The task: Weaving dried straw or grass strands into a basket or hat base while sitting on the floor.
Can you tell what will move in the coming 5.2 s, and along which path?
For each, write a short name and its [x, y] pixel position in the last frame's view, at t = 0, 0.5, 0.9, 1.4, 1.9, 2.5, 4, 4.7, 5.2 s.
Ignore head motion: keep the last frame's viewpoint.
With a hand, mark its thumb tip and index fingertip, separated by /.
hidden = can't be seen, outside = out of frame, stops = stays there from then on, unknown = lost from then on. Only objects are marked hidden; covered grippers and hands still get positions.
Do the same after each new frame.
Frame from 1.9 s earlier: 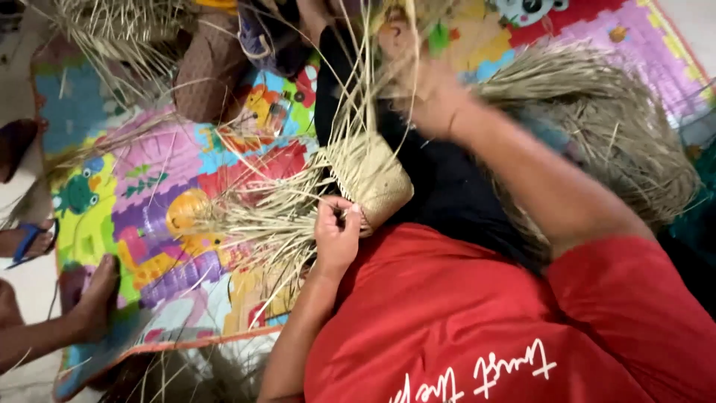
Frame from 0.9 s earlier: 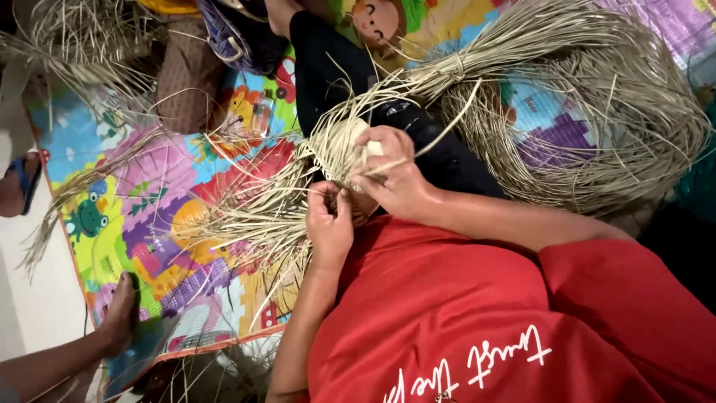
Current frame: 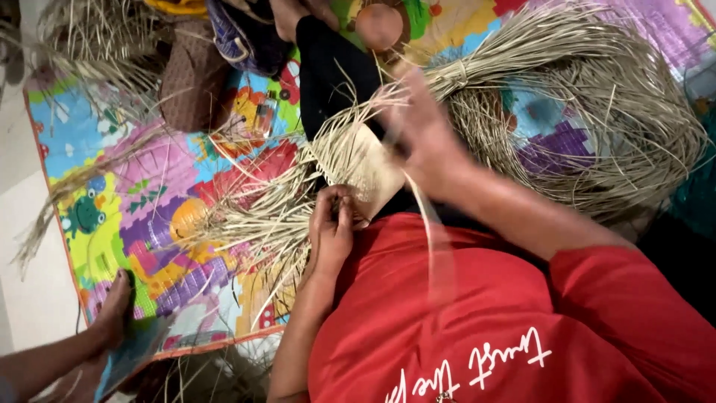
left hand: [349, 201]/[348, 192] [346, 202]/[345, 194] [338, 201]/[343, 197] [346, 195]/[339, 192] [346, 196]/[342, 196] [344, 194]/[341, 195] [348, 192]/[342, 192] [345, 189]/[341, 190] [241, 213]/[239, 216]
right hand: [375, 152]/[385, 84] [351, 204]/[349, 196] [339, 185]/[340, 184] [334, 194]/[326, 193] [345, 191]/[350, 189] [350, 180]/[350, 170] [345, 187]/[365, 180] [344, 186]/[360, 180] [347, 186]/[348, 178]

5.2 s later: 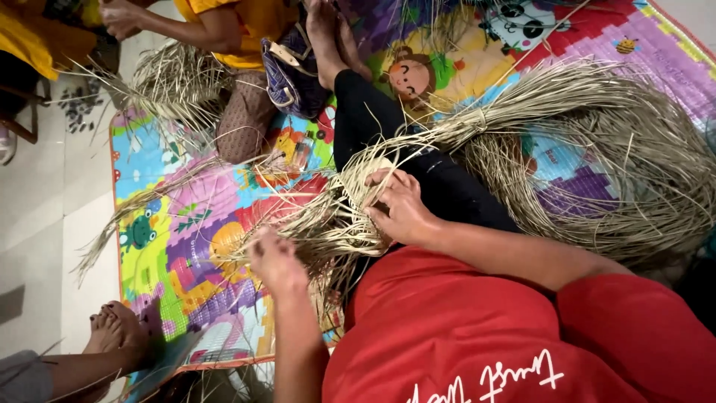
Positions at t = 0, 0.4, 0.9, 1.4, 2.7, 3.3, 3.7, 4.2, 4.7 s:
left hand: [272, 230]/[269, 232] [370, 227]/[372, 223] [366, 218]/[361, 216] [370, 221]/[367, 214] [373, 214]/[369, 213] [365, 213]/[361, 217] [364, 210]/[360, 211] [365, 210]/[359, 211] [317, 203]/[313, 203]
right hand: [365, 213]/[367, 206] [365, 215]/[367, 208] [365, 213]/[368, 208] [367, 221]/[369, 214] [362, 211]/[356, 210] [361, 209]/[367, 206] [371, 196]/[377, 194] [364, 204]/[374, 203] [370, 194]/[381, 195]

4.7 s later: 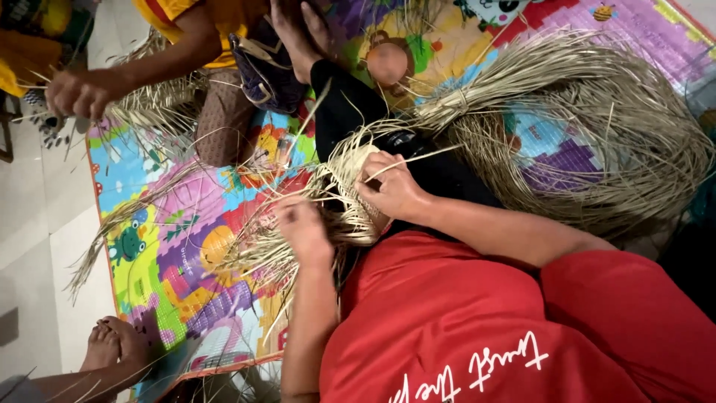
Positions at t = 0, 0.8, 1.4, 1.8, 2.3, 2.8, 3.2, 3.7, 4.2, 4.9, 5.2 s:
left hand: [303, 197]/[299, 198] [349, 202]/[347, 195] [352, 208]/[353, 202] [351, 204]/[352, 203] [357, 200]/[355, 198] [352, 199]/[348, 202] [344, 200]/[340, 201] [344, 200]/[340, 202] [263, 211]/[259, 215] [344, 201]/[342, 199] [350, 207]/[349, 204]
right hand: [355, 184]/[367, 184] [354, 189]/[363, 188] [356, 204]/[357, 202] [346, 192]/[341, 194] [345, 195]/[341, 191] [351, 192]/[359, 191] [358, 181]/[363, 175] [347, 205]/[353, 192] [341, 197]/[353, 192] [345, 196]/[355, 196] [352, 203]/[352, 199]

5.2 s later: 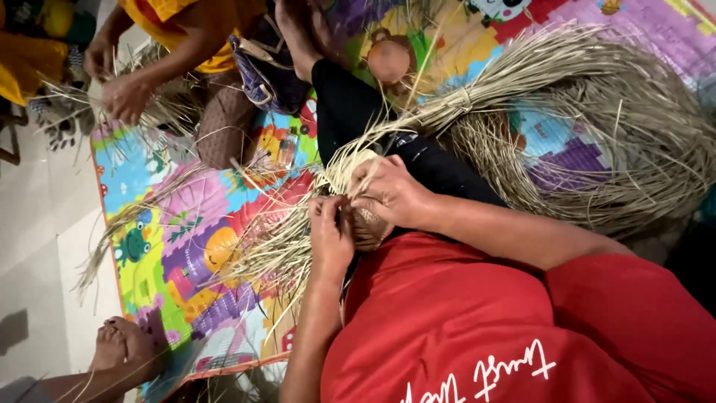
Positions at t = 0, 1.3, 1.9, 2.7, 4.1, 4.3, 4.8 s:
left hand: [349, 209]/[348, 206] [349, 204]/[350, 205] [346, 203]/[344, 205] [341, 202]/[338, 202] [339, 221]/[333, 213] [343, 204]/[339, 198] [345, 208]/[343, 207]
right hand: [350, 205]/[351, 201] [342, 189]/[339, 191] [348, 192]/[350, 188] [346, 190]/[354, 182] [342, 197]/[351, 194] [342, 197]/[354, 194] [343, 206]/[345, 202]

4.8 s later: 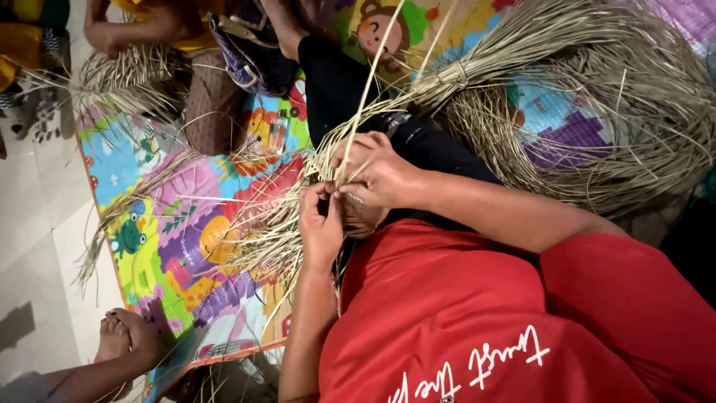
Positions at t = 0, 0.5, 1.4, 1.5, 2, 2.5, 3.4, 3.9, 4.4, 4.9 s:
left hand: [339, 192]/[337, 191] [334, 190]/[336, 189] [334, 185]/[333, 189] [334, 184]/[333, 189] [333, 184]/[327, 189] [331, 183]/[326, 188] [333, 185]/[335, 184] [331, 182]/[328, 182] stops
right hand: [337, 191]/[339, 187] [324, 176]/[325, 176] [336, 189]/[340, 181] [334, 182]/[340, 177] [343, 175]/[341, 163] [334, 176]/[346, 169] [334, 179]/[338, 174] [317, 176]/[318, 174] [321, 174]/[322, 168] [333, 174]/[341, 170]

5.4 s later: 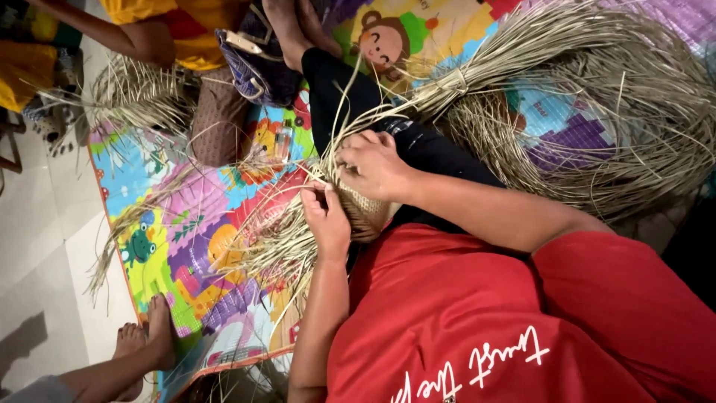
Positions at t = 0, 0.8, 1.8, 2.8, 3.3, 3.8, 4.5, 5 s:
right hand: [341, 177]/[342, 168] [342, 166]/[352, 165] [330, 177]/[328, 176] [320, 169]/[322, 168] [331, 180]/[334, 178] [337, 183]/[343, 175] [328, 174]/[334, 168] [332, 181]/[341, 171]

